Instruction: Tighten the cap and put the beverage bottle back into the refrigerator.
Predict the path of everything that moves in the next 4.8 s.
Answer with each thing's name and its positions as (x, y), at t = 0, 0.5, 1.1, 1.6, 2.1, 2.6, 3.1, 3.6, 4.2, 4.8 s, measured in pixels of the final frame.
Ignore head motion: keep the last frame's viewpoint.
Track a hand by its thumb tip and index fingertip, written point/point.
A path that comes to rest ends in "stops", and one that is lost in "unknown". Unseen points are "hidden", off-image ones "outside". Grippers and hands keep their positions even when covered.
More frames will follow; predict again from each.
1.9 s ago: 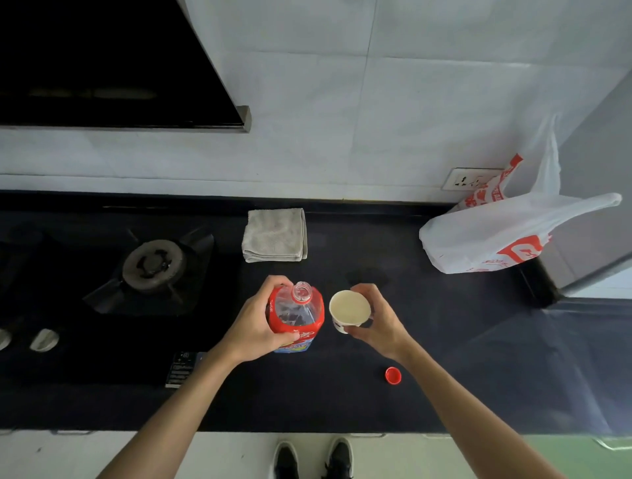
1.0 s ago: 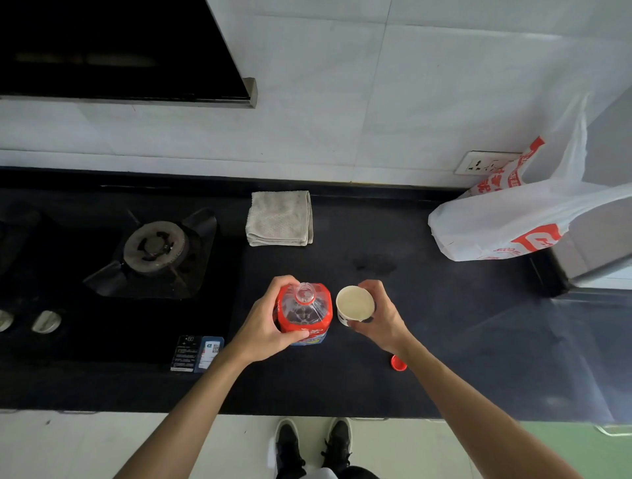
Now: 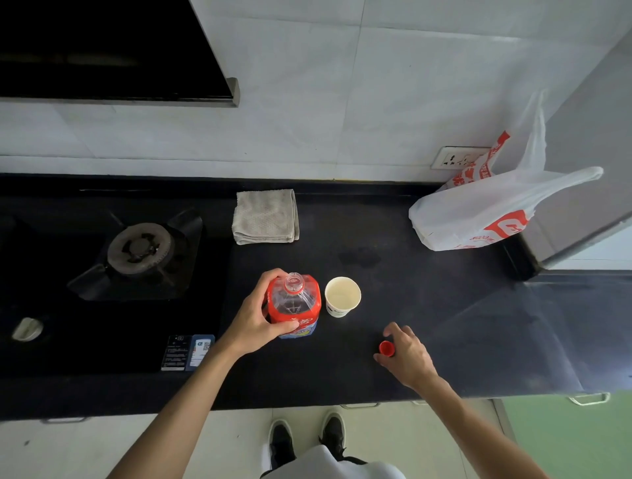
red bottle cap: (387, 348) (381, 280) (296, 279) (293, 285) stops
right hand: (376, 353)/(386, 334) (377, 287)/(375, 277) (297, 287)/(286, 266) (293, 285)/(281, 277) (275, 288)/(296, 267) (295, 289)/(281, 280) (297, 291)/(282, 274) (294, 292)/(283, 273) (289, 294)/(294, 274) (293, 290)/(280, 268)

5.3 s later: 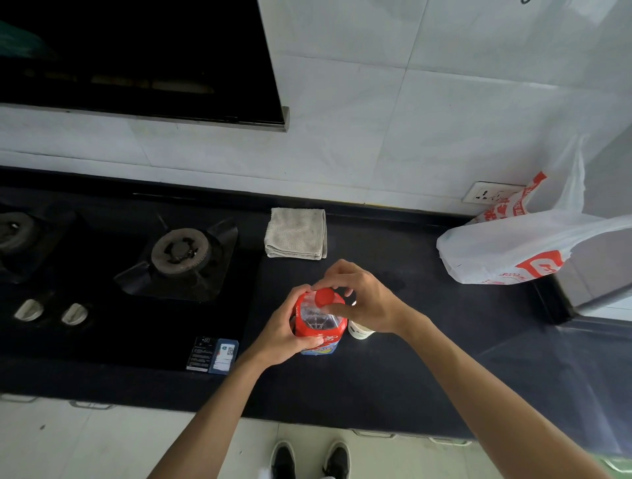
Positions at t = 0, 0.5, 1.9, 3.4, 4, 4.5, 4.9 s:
red-labeled iced tea bottle: (320, 322) (319, 322) (318, 323) (265, 294) (182, 212) outside hidden
red bottle cap: (324, 296) (325, 297) (325, 298) (269, 245) (140, 69) hidden hidden
left hand: (323, 341)/(316, 291) (321, 342)/(316, 290) (321, 342)/(317, 293) (237, 289)/(247, 277) (89, 231)/(165, 238) unknown
right hand: (321, 307)/(312, 287) (321, 309)/(311, 287) (310, 311)/(319, 294) (272, 303)/(268, 249) (180, 196)/(151, 103) unknown

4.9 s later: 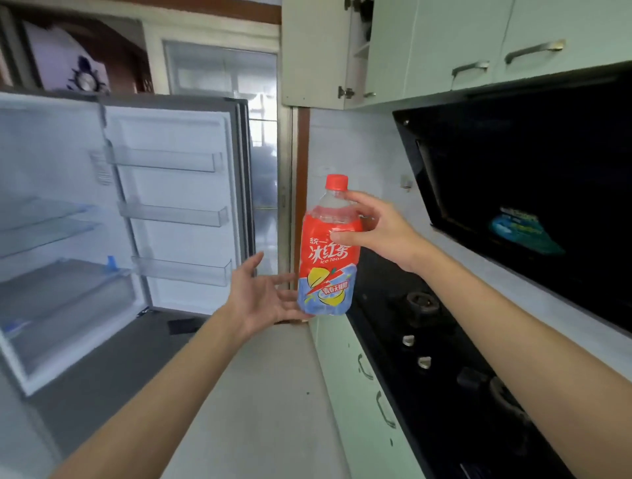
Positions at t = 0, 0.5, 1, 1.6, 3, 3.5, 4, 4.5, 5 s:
red-labeled iced tea bottle: (330, 254) (148, 229) (46, 227) (75, 197) (30, 181) (10, 176) (1, 182) outside outside
red bottle cap: (337, 183) (131, 154) (17, 151) (52, 138) (15, 138) outside outside outside outside
left hand: (270, 254)/(300, 280) (94, 237)/(140, 259) outside/(39, 257) (17, 209)/(62, 227) outside/(15, 208) outside outside outside outside
right hand: (333, 236)/(334, 198) (142, 207)/(148, 170) (39, 204)/(37, 169) (68, 178)/(60, 152) (25, 167)/(19, 148) (6, 163)/(1, 147) outside outside outside

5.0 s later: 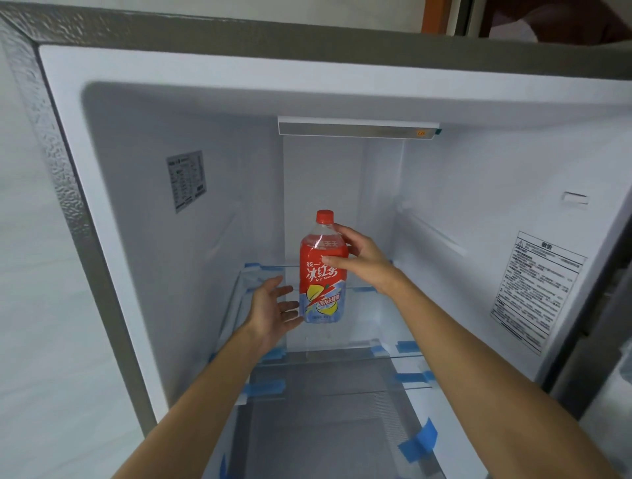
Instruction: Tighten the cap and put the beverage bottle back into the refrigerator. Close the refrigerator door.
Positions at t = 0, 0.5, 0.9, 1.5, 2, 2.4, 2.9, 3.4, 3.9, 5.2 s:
gray upper refrigerator door: (607, 395) (607, 395) (607, 395) (607, 395) (607, 395) (607, 395) (607, 395) (607, 395) (607, 395) outside
left hand: (284, 279)/(298, 291) (309, 321)/(291, 292) (277, 396)/(268, 343) outside/(259, 401) outside unknown
right hand: (322, 259)/(327, 230) (325, 312)/(338, 272) (322, 393)/(345, 334) outside/(382, 417) outside unknown

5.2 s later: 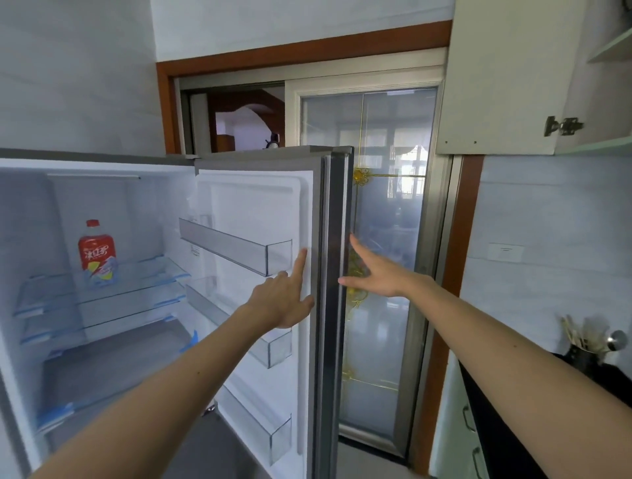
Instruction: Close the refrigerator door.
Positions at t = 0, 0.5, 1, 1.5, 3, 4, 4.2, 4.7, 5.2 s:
gray upper refrigerator door: (275, 316) (255, 322) (195, 322) (163, 311) (153, 297) (156, 282) (158, 281) (156, 283) (144, 288)
left hand: (313, 294)/(305, 243) (230, 291)/(216, 238) (93, 321)/(76, 258) (20, 307)/outside outside outside outside outside outside
right hand: (334, 281)/(347, 231) (287, 243)/(283, 202) (135, 253)/(132, 185) (25, 250)/(13, 182) outside outside outside outside (6, 267)/outside

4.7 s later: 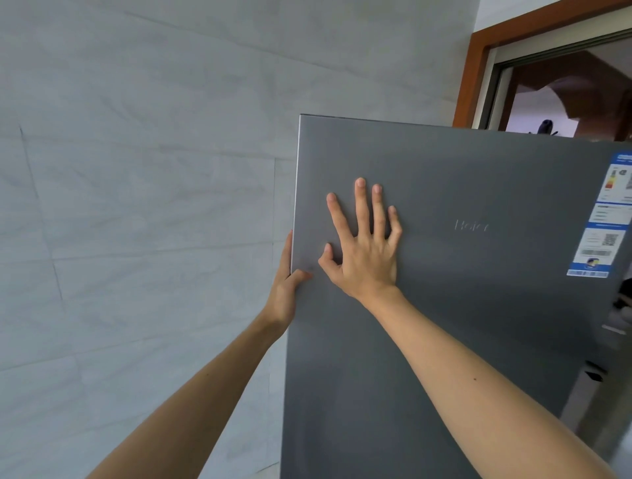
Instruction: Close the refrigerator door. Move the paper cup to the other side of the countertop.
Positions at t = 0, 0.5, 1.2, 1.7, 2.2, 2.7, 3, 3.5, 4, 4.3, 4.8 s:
gray upper refrigerator door: (439, 321) (426, 325) (426, 325) (426, 325) (426, 325) (426, 325) (426, 325) hidden hidden hidden hidden
left hand: (311, 278)/(303, 237) (309, 325)/(294, 265) (316, 445)/(308, 365) (310, 462)/(322, 382) outside/(419, 463) unknown
right hand: (333, 244)/(338, 193) (346, 290)/(342, 230) (378, 428)/(388, 382) (393, 472)/(418, 427) outside unknown

